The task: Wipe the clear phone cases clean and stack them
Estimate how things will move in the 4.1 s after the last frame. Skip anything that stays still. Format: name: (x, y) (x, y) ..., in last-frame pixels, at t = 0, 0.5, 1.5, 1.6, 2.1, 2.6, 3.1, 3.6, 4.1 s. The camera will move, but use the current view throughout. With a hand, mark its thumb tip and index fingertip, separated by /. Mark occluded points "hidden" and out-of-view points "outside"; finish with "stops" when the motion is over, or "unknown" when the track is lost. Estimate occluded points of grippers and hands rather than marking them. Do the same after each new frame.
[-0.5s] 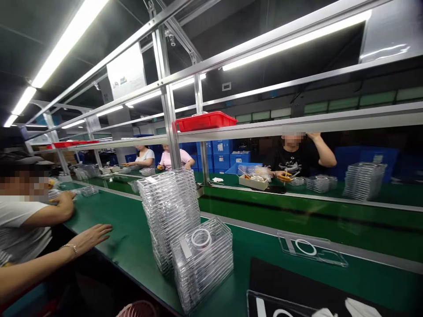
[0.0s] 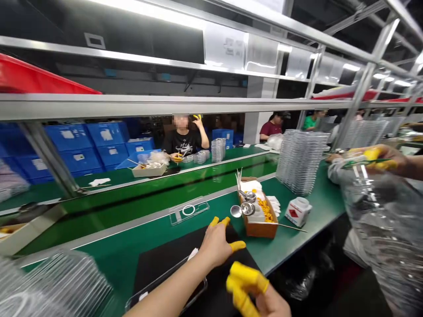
brown cardboard supply box: (256, 212) (251, 207) (244, 189) stops
left hand: (243, 246)/(231, 222) (241, 213)/(238, 209) (231, 189)/(229, 188) (231, 190)/(229, 188) (209, 222)/(204, 208) (172, 241)/(169, 227) (177, 254)/(180, 237) (175, 262)/(183, 240) (172, 263)/(182, 242)

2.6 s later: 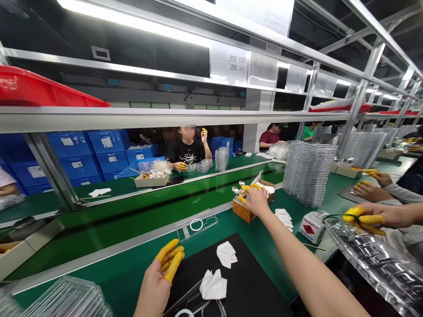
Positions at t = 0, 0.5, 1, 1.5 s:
left hand: (182, 262)/(177, 244) (187, 277)/(189, 256) (185, 286)/(192, 259) (182, 288)/(191, 261)

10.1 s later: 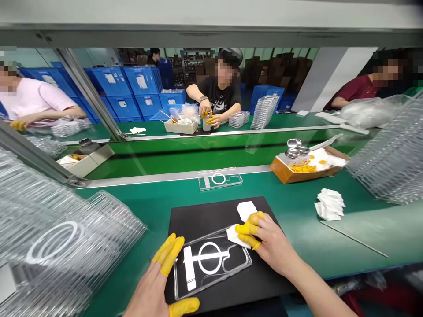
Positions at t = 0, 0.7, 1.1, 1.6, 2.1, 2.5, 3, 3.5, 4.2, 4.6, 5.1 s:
clear phone case with white ring: (211, 259) (211, 259) (211, 259) (211, 259) (226, 271) (226, 272) (228, 269) (223, 270) (223, 272) (222, 272) (220, 258)
white cleaning wipe: (237, 235) (271, 226) (305, 153) (285, 182) (257, 222) (226, 268) (195, 282) (219, 289) (235, 250) (244, 251) (249, 246)
crumpled white wipe: (247, 210) (247, 210) (268, 203) (264, 205) stops
left hand: (185, 290)/(179, 242) (203, 260)/(207, 230) (260, 204)/(259, 201) unknown
right hand: (245, 235)/(240, 236) (278, 226)/(272, 227) (308, 151)/(310, 151) unknown

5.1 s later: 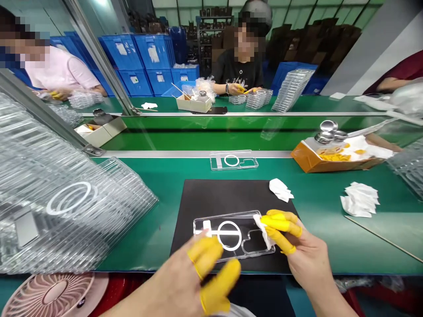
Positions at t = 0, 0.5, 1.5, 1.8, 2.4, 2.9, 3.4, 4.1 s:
white cleaning wipe: (263, 229) (251, 232) (249, 231) (249, 231) (249, 231) (249, 231) (231, 249) (234, 249)
left hand: (221, 288)/(238, 263) (226, 307)/(220, 310) (221, 298)/(220, 301) (224, 302)/(222, 299) (221, 304)/(222, 297) (223, 308)/(222, 297) (217, 265)/(222, 264) (217, 270)/(221, 273)
right hand: (270, 231)/(268, 221) (257, 236)/(252, 223) (255, 237)/(250, 225) (255, 237)/(250, 226) (255, 237)/(250, 227) (256, 236)/(250, 227) (239, 242)/(244, 253) (236, 245)/(241, 253)

